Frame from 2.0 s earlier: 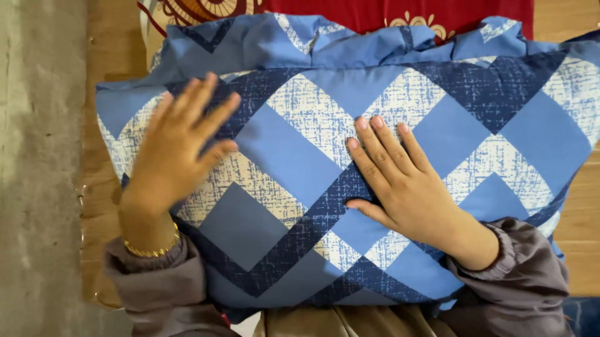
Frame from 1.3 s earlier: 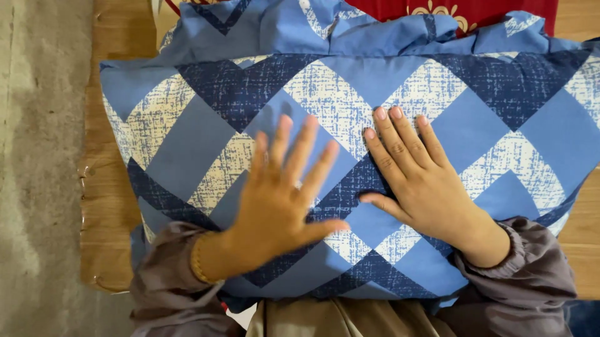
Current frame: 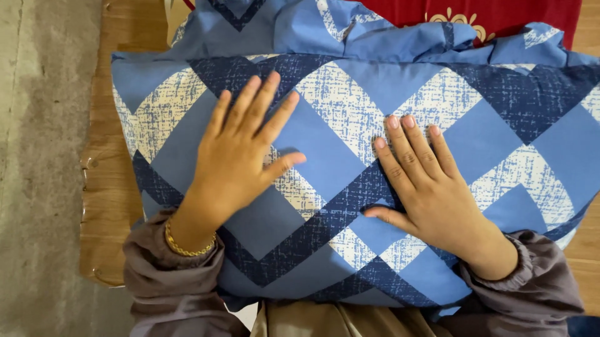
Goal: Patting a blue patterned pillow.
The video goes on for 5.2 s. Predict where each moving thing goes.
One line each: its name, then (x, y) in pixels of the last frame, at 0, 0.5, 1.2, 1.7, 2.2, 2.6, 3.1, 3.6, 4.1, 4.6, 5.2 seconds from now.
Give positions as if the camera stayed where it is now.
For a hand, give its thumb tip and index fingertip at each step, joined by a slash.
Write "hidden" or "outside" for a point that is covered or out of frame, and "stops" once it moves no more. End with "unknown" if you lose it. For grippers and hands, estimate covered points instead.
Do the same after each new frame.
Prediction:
left hand: (305, 163)/(296, 98) (273, 117)/(261, 73) (319, 179)/(356, 176) (353, 242)/(375, 191) (326, 197)/(335, 134) (290, 141)/(274, 82) (304, 151)/(273, 85) (358, 266)/(381, 206) (356, 250)/(375, 196) (299, 147)/(288, 88) (288, 142)/(261, 81)

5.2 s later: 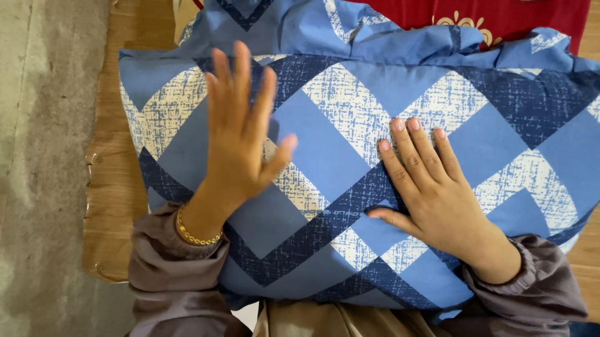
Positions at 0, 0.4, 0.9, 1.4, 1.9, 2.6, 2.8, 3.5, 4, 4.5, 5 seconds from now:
left hand: (292, 137)/(268, 75) (351, 250)/(380, 205) (344, 232)/(367, 183) (293, 142)/(288, 84) (331, 204)/(335, 136) (353, 244)/(373, 188) (351, 240)/(372, 186) (291, 143)/(275, 81) (362, 279)/(390, 228) (353, 256)/(370, 193) (334, 212)/(335, 139)

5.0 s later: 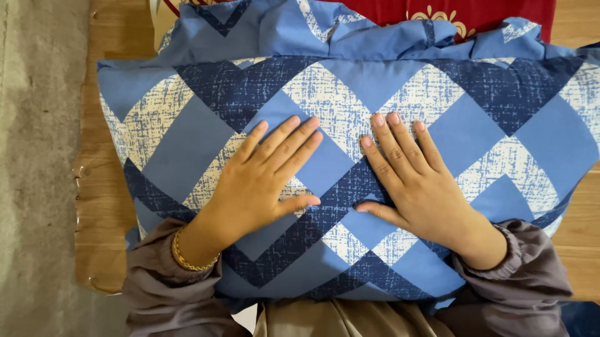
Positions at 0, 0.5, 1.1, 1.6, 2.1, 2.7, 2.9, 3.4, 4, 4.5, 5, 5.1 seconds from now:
blue patterned pillow: (351, 177) (351, 177) (351, 177) (351, 177) (351, 177) (351, 177) (350, 174) (363, 177) (350, 173) (349, 167) (342, 171) (339, 170)
left hand: (322, 205)/(319, 134) (288, 161)/(278, 99) (332, 236)/(336, 166) (343, 249)/(359, 189) (332, 223)/(339, 157) (293, 161)/(288, 106) (285, 151)/(284, 104) (264, 149)/(274, 108) (293, 199)/(298, 146) (314, 196)/(299, 129) (323, 232)/(339, 185) (294, 216)/(297, 167)
right hand: (354, 211)/(364, 136) (353, 212)/(364, 138) (356, 211)/(366, 138) (357, 211)/(366, 139) (356, 212)/(365, 137) (356, 212)/(365, 139) (357, 209)/(367, 134) (469, 101)/(441, 97) (430, 77)/(419, 79) (416, 76)/(411, 71) (349, 192)/(336, 149) (361, 192)/(352, 145)

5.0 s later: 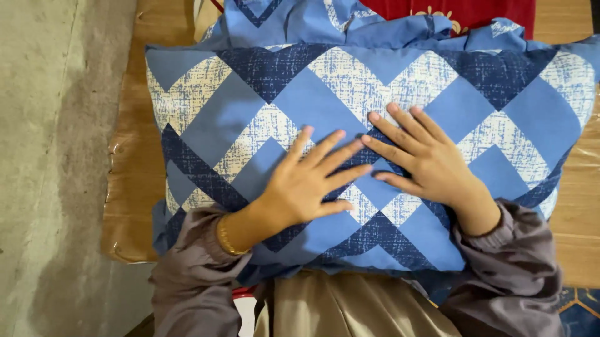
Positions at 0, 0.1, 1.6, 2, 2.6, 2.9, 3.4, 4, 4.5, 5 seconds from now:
left hand: (353, 208)/(369, 163) (327, 192)/(332, 147) (177, 235)/(139, 228) (142, 254)/(149, 232) (176, 243)/(101, 249) (373, 136)/(391, 77) (387, 126)/(411, 71) (390, 127)/(395, 64) (389, 129)/(395, 65) (385, 121)/(383, 59)
right hand: (378, 170)/(368, 130) (388, 172)/(381, 129) unknown

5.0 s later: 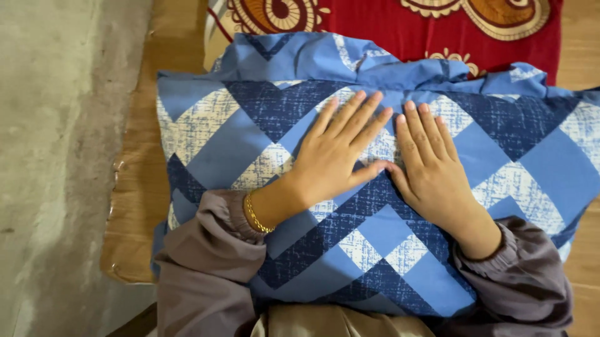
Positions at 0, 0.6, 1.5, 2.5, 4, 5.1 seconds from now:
left hand: (385, 164)/(386, 105) (280, 94)/(259, 52) (376, 234)/(392, 171) (281, 101)/(262, 64) (321, 165)/(336, 121) (350, 248)/(381, 205)

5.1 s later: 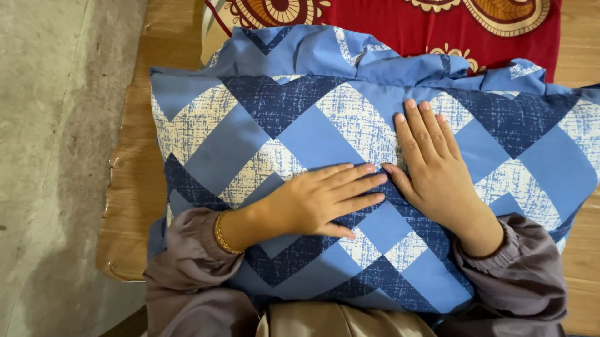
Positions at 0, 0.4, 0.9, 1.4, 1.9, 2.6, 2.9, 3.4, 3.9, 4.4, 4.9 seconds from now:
left hand: (353, 242)/(385, 199) (350, 223)/(375, 183) (303, 139)/(301, 85) (288, 113)/(261, 61) (357, 232)/(375, 172) (322, 163)/(325, 112) (297, 126)/(288, 82) (285, 115)/(272, 72) (348, 248)/(377, 203) (345, 242)/(373, 202) (344, 239)/(374, 202)
right hand: (386, 167)/(401, 116) (386, 166)/(400, 117) (383, 167)/(399, 117) (383, 168)/(399, 117) (384, 166)/(400, 115) (383, 168)/(399, 118) (383, 168)/(399, 119) (383, 169)/(399, 119) (383, 169)/(399, 119) (383, 170)/(401, 119) (418, 161)/(440, 100)

